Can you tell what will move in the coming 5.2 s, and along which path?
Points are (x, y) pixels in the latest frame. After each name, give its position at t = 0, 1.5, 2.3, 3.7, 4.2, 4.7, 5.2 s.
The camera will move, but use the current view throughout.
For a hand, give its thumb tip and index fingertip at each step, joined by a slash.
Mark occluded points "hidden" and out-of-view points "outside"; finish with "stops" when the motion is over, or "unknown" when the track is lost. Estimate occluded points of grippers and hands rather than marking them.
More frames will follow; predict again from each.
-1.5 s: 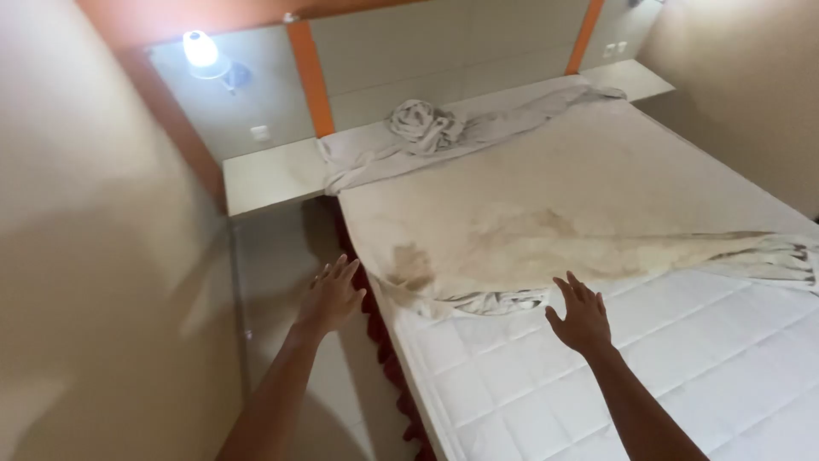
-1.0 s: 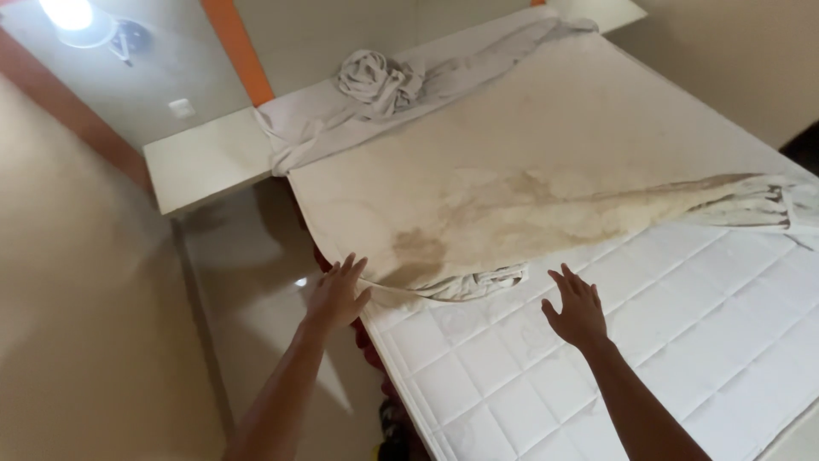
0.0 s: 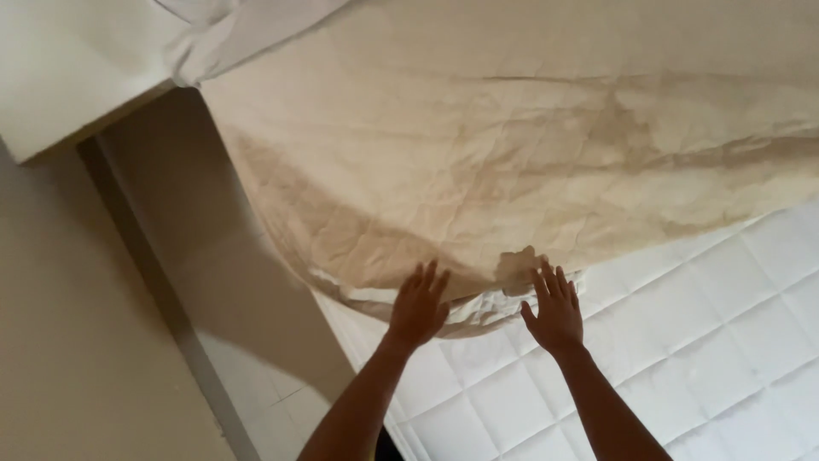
beige quilted mattress protector: (550, 115) (487, 151) (491, 161) (477, 143) (464, 146) (459, 152) (451, 182)
left hand: (447, 306)/(446, 270) (503, 302)/(481, 247) (503, 287)/(479, 235) (497, 281)/(505, 263) (500, 297)/(506, 277) (494, 309)/(505, 288) (501, 327)/(508, 297)
right hand: (524, 304)/(533, 266) (503, 231)/(513, 208) (501, 309)/(510, 247) (508, 290)/(512, 264) (512, 305)/(513, 279) (506, 316)/(510, 292) (508, 326)/(512, 298)

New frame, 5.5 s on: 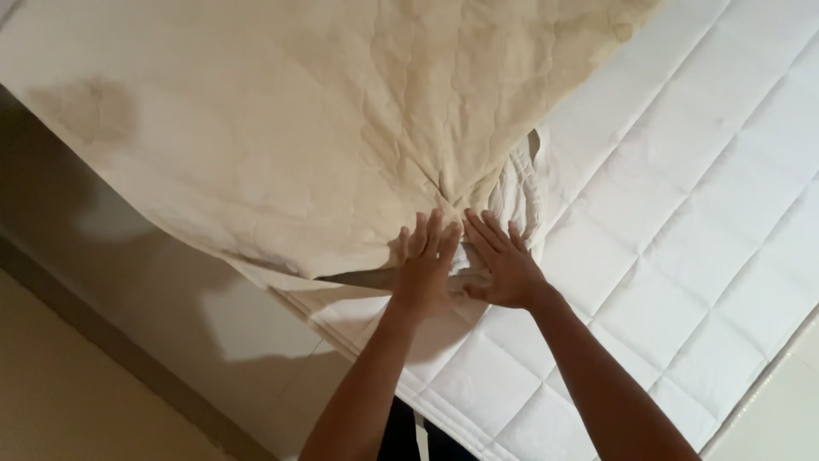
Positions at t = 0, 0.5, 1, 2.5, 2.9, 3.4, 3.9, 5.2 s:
beige quilted mattress protector: (352, 109) (379, 117) (375, 125) (426, 136) (433, 144) (426, 171) (400, 159) (383, 174)
left hand: (464, 294)/(457, 225) (477, 235)/(479, 211) (486, 274)/(492, 252) (486, 319)/(502, 289) (472, 320)/(488, 292) (465, 330)/(475, 300) (447, 338)/(473, 308) (406, 326)/(420, 312)
right hand: (464, 290)/(466, 222) (496, 250)/(486, 210) (512, 283)/(497, 248) (507, 333)/(517, 289) (492, 337)/(505, 294) (480, 341)/(491, 302) (466, 346)/(475, 310) (451, 345)/(445, 319)

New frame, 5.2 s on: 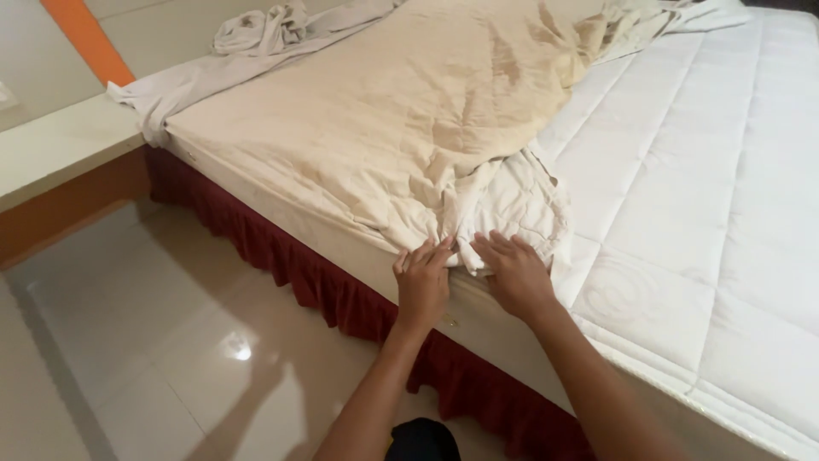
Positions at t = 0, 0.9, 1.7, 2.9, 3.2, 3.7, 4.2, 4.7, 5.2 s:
beige quilted mattress protector: (409, 109) (406, 112) (393, 109) (403, 109) (396, 102) (407, 102) (400, 112) (405, 122) (395, 123)
left hand: (443, 266)/(452, 242) (451, 287)/(448, 243) (473, 272)/(472, 251) (513, 313)/(511, 281) (531, 304)/(513, 262) (562, 296)/(550, 245) (537, 305)/(533, 282) (536, 325)/(528, 291) (555, 338)/(566, 309)
right hand: (487, 276)/(474, 244) (475, 288)/(469, 250) (491, 280)/(490, 247) (560, 299)/(541, 272) (597, 281)/(588, 240) (577, 307)/(591, 249) (573, 311)/(568, 266) (589, 311)/(567, 276) (592, 348)/(575, 310)

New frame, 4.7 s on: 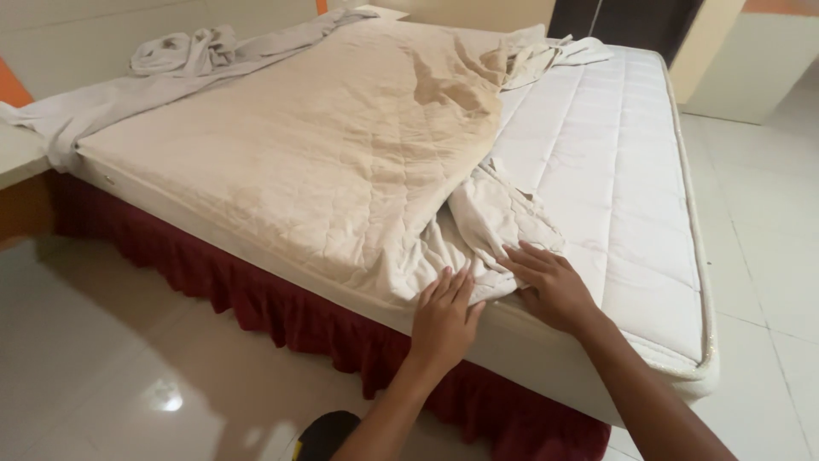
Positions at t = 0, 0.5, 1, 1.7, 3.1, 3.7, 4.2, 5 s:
left hand: (480, 303)/(469, 275) (497, 313)/(503, 286) (505, 316)/(509, 287) (510, 323)/(524, 303) (529, 290)/(530, 261) (521, 273)/(516, 252) (531, 299)/(527, 284) (415, 300)/(437, 270)
right hand: (521, 287)/(499, 259) (529, 317)/(510, 287) (541, 301)/(503, 260) (562, 329)/(533, 293) (537, 268)/(535, 237) (542, 268)/(535, 253) (551, 299)/(544, 278) (478, 327)/(485, 267)

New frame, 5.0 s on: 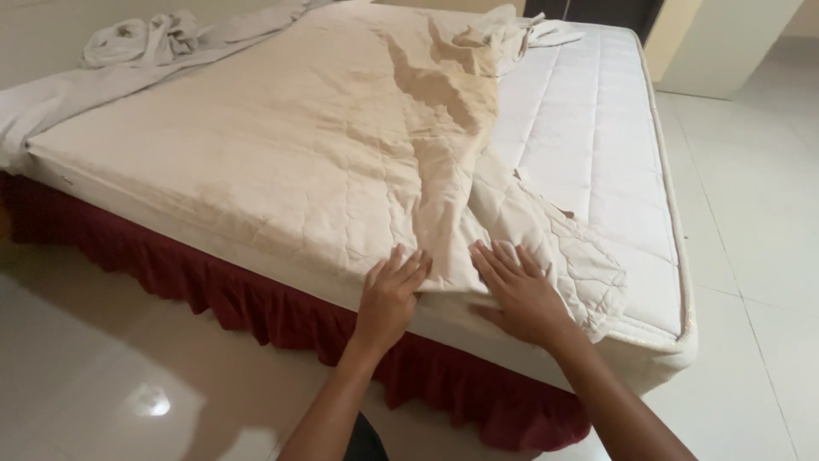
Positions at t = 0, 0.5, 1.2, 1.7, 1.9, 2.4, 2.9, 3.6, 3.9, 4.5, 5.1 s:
beige quilted mattress protector: (326, 134) (324, 134) (330, 134) (336, 130) (336, 130) (331, 127) (330, 129) (319, 128) (334, 112) (342, 63) (296, 101)
left hand: (408, 288)/(428, 257) (425, 291)/(431, 268) (362, 275)/(386, 242) (390, 278)/(388, 246) (390, 278)/(386, 247) (342, 265)/(352, 231) (339, 264)/(353, 237) (429, 264)/(418, 226) (462, 239)/(454, 206) (463, 221)/(455, 189) (484, 92)/(456, 71)
right hand: (472, 310)/(476, 250) (442, 314)/(431, 242) (452, 290)/(437, 244) (403, 315)/(387, 251) (411, 281)/(391, 248) (417, 288)/(397, 262) (408, 277)/(389, 248) (439, 245)/(439, 208) (466, 234)/(463, 197) (468, 215)/(465, 178) (626, 71)/(611, 14)

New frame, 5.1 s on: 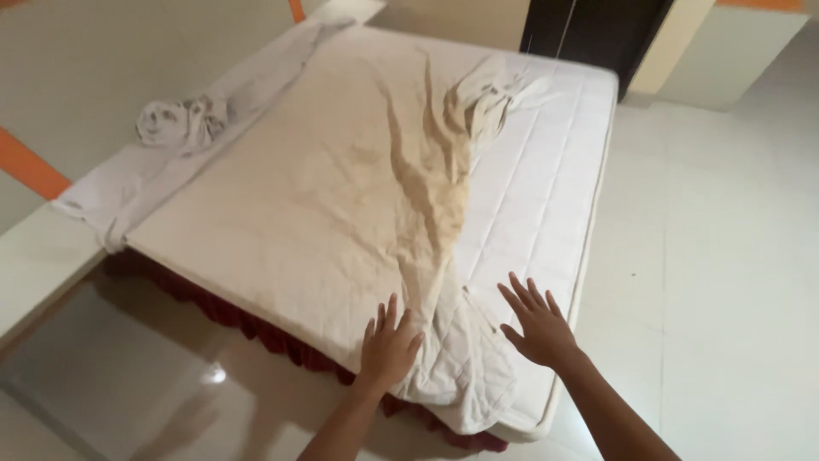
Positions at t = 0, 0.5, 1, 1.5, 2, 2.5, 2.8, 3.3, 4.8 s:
left hand: (420, 336)/(409, 309) (423, 289)/(409, 255) (465, 214)/(449, 189) (480, 187)/(463, 163) (520, 144)/(503, 123) (549, 98)/(529, 83) (542, 75)/(524, 62) (531, 45)/(513, 33) outside
right hand: (503, 328)/(501, 285) (611, 294)/(625, 243) (653, 219)/(659, 177) (657, 178)/(664, 139) (669, 142)/(673, 110) (672, 89)/(671, 61) (647, 61)/(645, 35) (617, 18)/outside outside

